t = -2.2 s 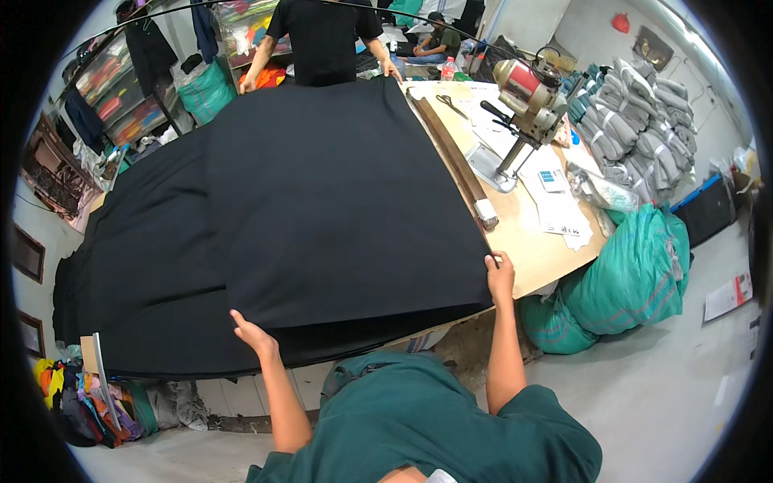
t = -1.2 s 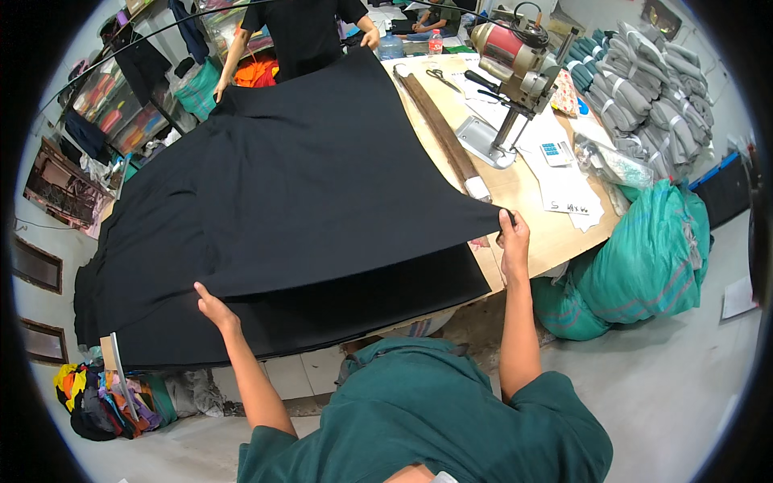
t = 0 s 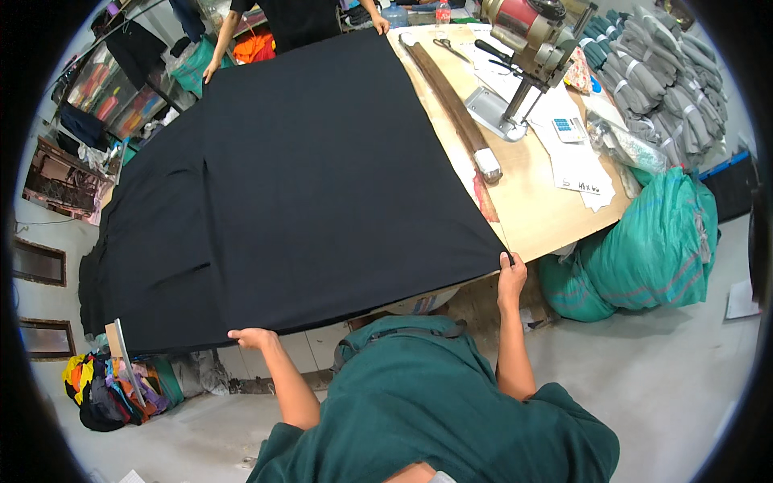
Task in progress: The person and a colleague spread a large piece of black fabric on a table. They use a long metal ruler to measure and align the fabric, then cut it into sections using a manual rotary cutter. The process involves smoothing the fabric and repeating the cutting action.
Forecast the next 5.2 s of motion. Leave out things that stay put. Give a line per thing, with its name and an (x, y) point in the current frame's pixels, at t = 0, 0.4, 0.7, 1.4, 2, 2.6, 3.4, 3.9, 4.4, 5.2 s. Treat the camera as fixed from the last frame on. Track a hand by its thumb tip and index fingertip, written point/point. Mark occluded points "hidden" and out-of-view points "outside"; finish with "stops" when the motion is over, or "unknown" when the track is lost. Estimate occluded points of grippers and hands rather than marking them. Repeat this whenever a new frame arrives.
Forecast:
large black fabric: (284, 193) (282, 196) (279, 200) (291, 192) (276, 204) (302, 195) (297, 199) (265, 207) stops
long brown weight bar with white taped ends: (452, 105) (452, 105) (452, 105) (452, 105) (452, 105) (452, 105) (452, 105) (452, 105) (449, 100) (399, 104)
left hand: (228, 332)/(242, 325) (244, 328)/(255, 318) (245, 325)/(256, 328) (238, 343)/(240, 340) (290, 287)/(273, 277) (247, 315)/(241, 325) (237, 324)/(237, 335) (307, 249)/(293, 243) (344, 266)/(326, 251) (346, 260)/(327, 248)
right hand: (503, 252)/(505, 253) (498, 257)/(501, 259) (505, 253)/(509, 258) (511, 253)/(517, 243) (450, 244)/(456, 222) (493, 255)/(499, 250) (509, 260)/(512, 250) (586, 149)/(564, 121) (478, 180)/(496, 159) (426, 192)/(433, 165)

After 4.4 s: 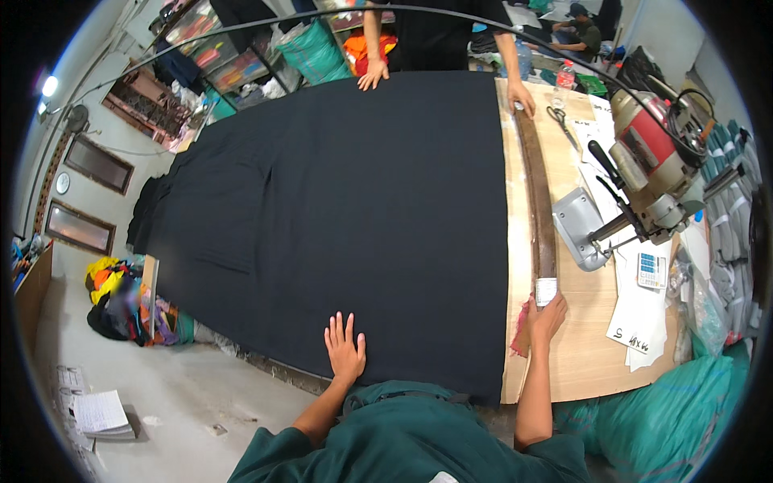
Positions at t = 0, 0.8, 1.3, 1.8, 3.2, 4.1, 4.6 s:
large black fabric: (332, 217) (332, 217) (332, 217) (332, 217) (193, 208) (165, 220) (173, 228)
long brown weight bar with white taped ends: (540, 199) (480, 192) stops
left hand: (362, 336)/(351, 316) (364, 333)/(352, 315) (322, 379)/(323, 371) (267, 395)/(273, 394) (165, 242)/(172, 242) (132, 243)/(139, 252) (131, 256)/(140, 252)
right hand: (531, 301)/(560, 286) (470, 301)/(489, 277) (363, 338)/(356, 327) (250, 318)/(243, 308) (246, 272)/(246, 267) (194, 263)/(206, 258) (169, 284)/(174, 285)

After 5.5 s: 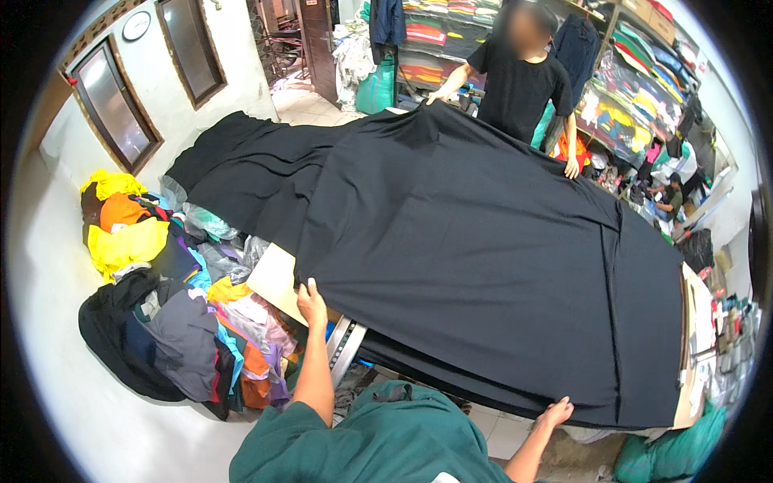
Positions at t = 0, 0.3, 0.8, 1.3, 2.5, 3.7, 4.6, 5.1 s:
large black fabric: (441, 248) (451, 238) (453, 253) (521, 290) (467, 254) (494, 283) (518, 306) (516, 315)
left hand: (310, 278)/(308, 284) (285, 280)/(287, 282) (331, 292)/(333, 303) (318, 288)/(317, 301) (313, 295)/(310, 300) (315, 313)/(303, 313) (442, 332)/(428, 316) (488, 317)/(478, 301)
right hand: (568, 398)/(561, 402) (539, 401)/(533, 405) (532, 402)/(526, 406) (549, 397)/(542, 403) (559, 404)/(552, 412) (545, 400)/(539, 404) (599, 407)/(589, 414) (623, 402)/(616, 404)

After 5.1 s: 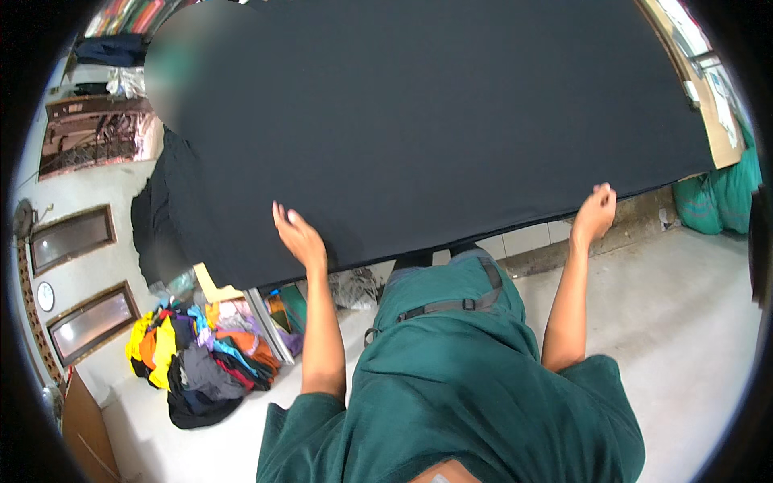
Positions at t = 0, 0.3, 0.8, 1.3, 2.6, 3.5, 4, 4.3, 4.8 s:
large black fabric: (405, 127) (383, 81) stops
left hand: (293, 214)/(278, 205) (353, 177)/(335, 162) (334, 229)/(315, 218) (301, 221)/(286, 212) (275, 231)/(258, 221) stops
right hand: (607, 185)/(600, 186) (523, 112)/(536, 95) (560, 175)/(576, 157) (582, 195)/(600, 187) (451, 289)/(452, 281) (444, 255)/(442, 248) (435, 265)/(432, 259) (435, 261)/(433, 254) (425, 269)/(423, 259)

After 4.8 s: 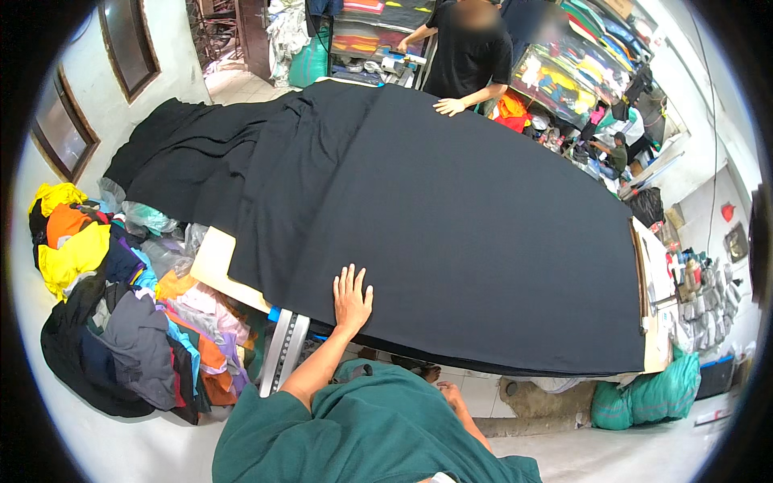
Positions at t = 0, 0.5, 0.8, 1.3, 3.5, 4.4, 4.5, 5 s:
large black fabric: (423, 229) (423, 229) (423, 229) (423, 229) (423, 229) (423, 229) (423, 229) (448, 215)
long metal ruler rail: (284, 351) (284, 351) (284, 351) (284, 351) (331, 199) (331, 199) (347, 345) (347, 345)
left hand: (369, 288)/(361, 269) (352, 278)/(351, 284) (306, 233)/(314, 251) (236, 355)/(251, 369) (244, 371)/(256, 384) (258, 348)/(259, 347) (259, 325)/(259, 324) (251, 267)/(252, 276)
right hand: (442, 390)/(438, 383) (440, 383)/(439, 379) (442, 383)/(440, 377) (446, 376)/(443, 373) (308, 301)/(302, 280) (374, 261)/(378, 244) (415, 282)/(419, 265) (522, 410)/(534, 403)

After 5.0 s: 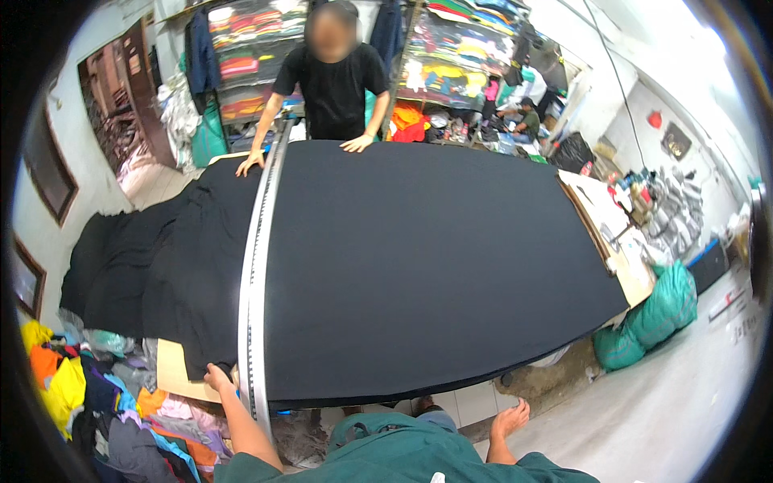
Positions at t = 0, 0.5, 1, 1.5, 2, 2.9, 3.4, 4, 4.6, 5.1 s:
large black fabric: (350, 266) (295, 233) (495, 223) (559, 228) (625, 232) (599, 248) (594, 241) (584, 248) (591, 261) (597, 258)
left hand: (208, 361)/(213, 369) (267, 301)/(270, 294) (542, 276)/(526, 286) (564, 268)/(544, 276) (600, 289)/(586, 286) (634, 283)/(628, 295) (603, 268)/(599, 266) (563, 290)/(552, 293) (545, 333)/(533, 339) (571, 309)/(562, 320)
right hand: (513, 410)/(522, 399) (518, 422)/(523, 417) (551, 416)/(553, 411) (608, 370)/(606, 368) (605, 282)/(600, 277) (630, 273)/(624, 278) (659, 265)/(654, 262) (625, 289)/(620, 289) (629, 299)/(627, 301) (630, 293)/(628, 295)

